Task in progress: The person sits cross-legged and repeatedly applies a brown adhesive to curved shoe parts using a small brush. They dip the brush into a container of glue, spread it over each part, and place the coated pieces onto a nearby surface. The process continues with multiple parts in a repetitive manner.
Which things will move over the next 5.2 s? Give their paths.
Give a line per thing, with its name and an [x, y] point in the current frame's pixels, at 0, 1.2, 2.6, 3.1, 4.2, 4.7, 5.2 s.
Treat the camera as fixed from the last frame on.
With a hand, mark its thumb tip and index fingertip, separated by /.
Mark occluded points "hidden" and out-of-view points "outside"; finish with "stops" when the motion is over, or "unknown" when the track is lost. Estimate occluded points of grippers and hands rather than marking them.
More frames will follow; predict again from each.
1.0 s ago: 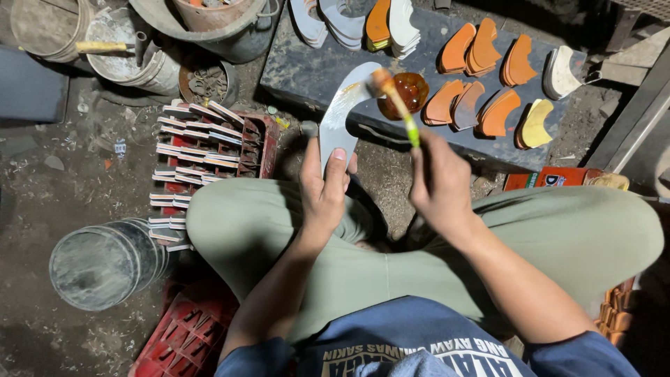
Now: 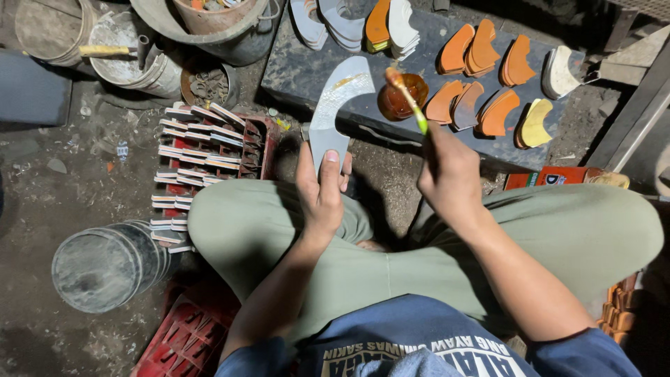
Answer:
left hand: [333, 152]/[340, 155] [347, 155]/[353, 158] [339, 151]/[351, 147] [342, 153]/[353, 149] [321, 143]/[346, 148] [312, 140]/[343, 151] [335, 143]/[318, 120]
right hand: [426, 154]/[423, 122] [427, 148]/[424, 120] [423, 178]/[403, 150] [425, 174]/[405, 147] [407, 160]/[403, 143] [407, 150]/[405, 134] [436, 141]/[437, 126]

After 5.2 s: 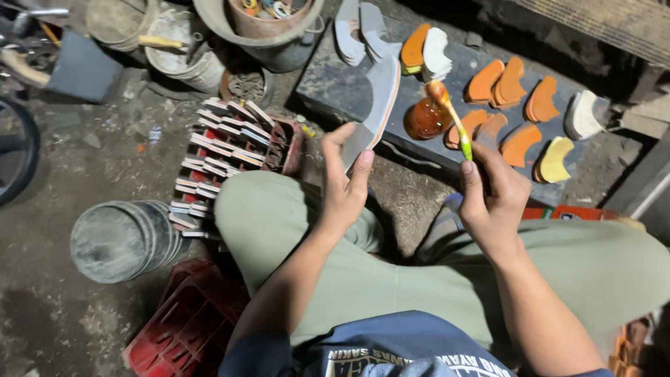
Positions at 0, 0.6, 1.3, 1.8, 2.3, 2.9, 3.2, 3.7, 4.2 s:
left hand: [368, 151]/[354, 128] [390, 169]/[371, 132] [380, 175]/[360, 137] [378, 173]/[360, 136] [378, 173]/[361, 137] [382, 175]/[364, 140] stops
right hand: [467, 161]/[470, 147] [509, 167]/[507, 151] [459, 138]/[459, 132] [466, 138]/[462, 128] [470, 153]/[466, 128] [508, 157]/[507, 123] [471, 159]/[468, 133] [480, 157]/[476, 131] [505, 155]/[501, 125]

